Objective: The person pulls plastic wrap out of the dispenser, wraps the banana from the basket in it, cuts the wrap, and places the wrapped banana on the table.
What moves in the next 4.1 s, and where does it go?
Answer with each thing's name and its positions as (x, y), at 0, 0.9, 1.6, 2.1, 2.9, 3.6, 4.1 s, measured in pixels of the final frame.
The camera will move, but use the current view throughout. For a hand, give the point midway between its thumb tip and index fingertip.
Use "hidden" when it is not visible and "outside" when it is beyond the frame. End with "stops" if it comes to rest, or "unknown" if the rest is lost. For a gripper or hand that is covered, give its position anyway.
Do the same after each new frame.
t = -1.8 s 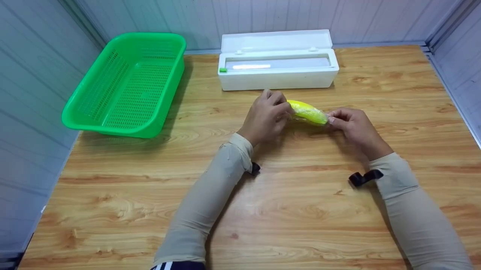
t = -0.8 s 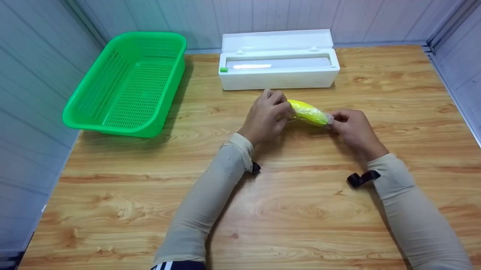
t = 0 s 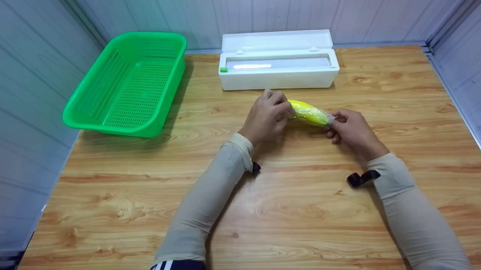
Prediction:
right hand: (324, 118) (325, 120) (327, 116) (325, 117) (330, 112) stops

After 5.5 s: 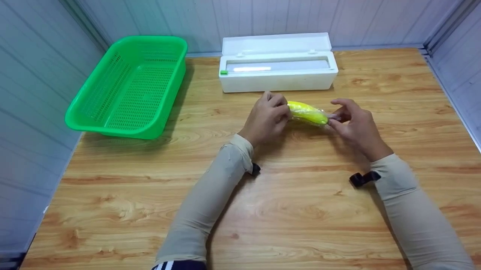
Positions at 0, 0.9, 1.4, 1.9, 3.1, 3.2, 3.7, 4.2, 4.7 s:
right hand: (328, 111) (324, 115) (327, 113) (322, 118) (326, 117) (327, 116) (320, 121) (323, 122) (319, 124)

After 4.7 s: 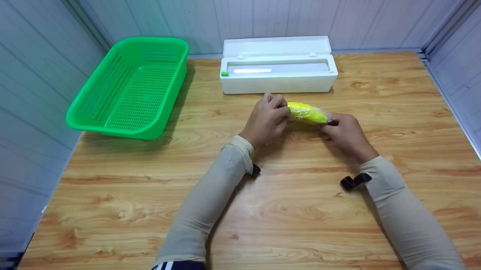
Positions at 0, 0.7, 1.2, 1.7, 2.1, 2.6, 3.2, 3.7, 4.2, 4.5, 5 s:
left hand: (288, 116) (287, 116) (287, 116) (287, 117) (288, 117) (288, 116) (286, 115) (288, 111) (295, 107) (299, 106) (301, 104)
right hand: (319, 126) (320, 129) (318, 126) (323, 124) (326, 118) (326, 115) (331, 110) (331, 106) (327, 109) (323, 108) (325, 104)

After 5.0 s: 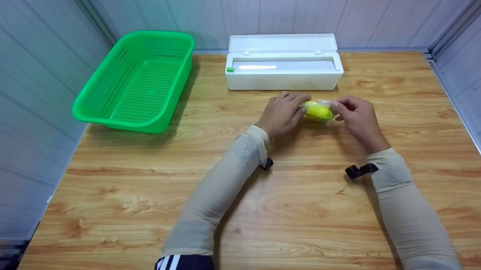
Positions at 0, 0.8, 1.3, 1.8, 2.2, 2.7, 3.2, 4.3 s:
left hand: (306, 101) (316, 101) (318, 100) (321, 101) (322, 106) (321, 105) (321, 104) (306, 83)

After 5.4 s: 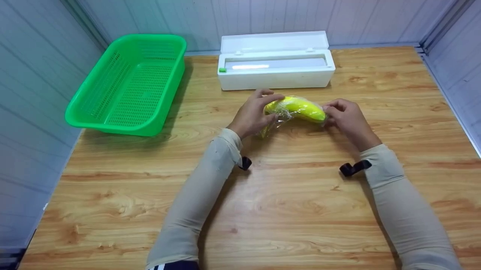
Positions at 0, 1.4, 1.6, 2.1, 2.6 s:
left hand: (279, 105) (279, 103) (279, 101) (257, 99) (241, 108)
right hand: (320, 106) (320, 106) (323, 105) (328, 101) (331, 98)

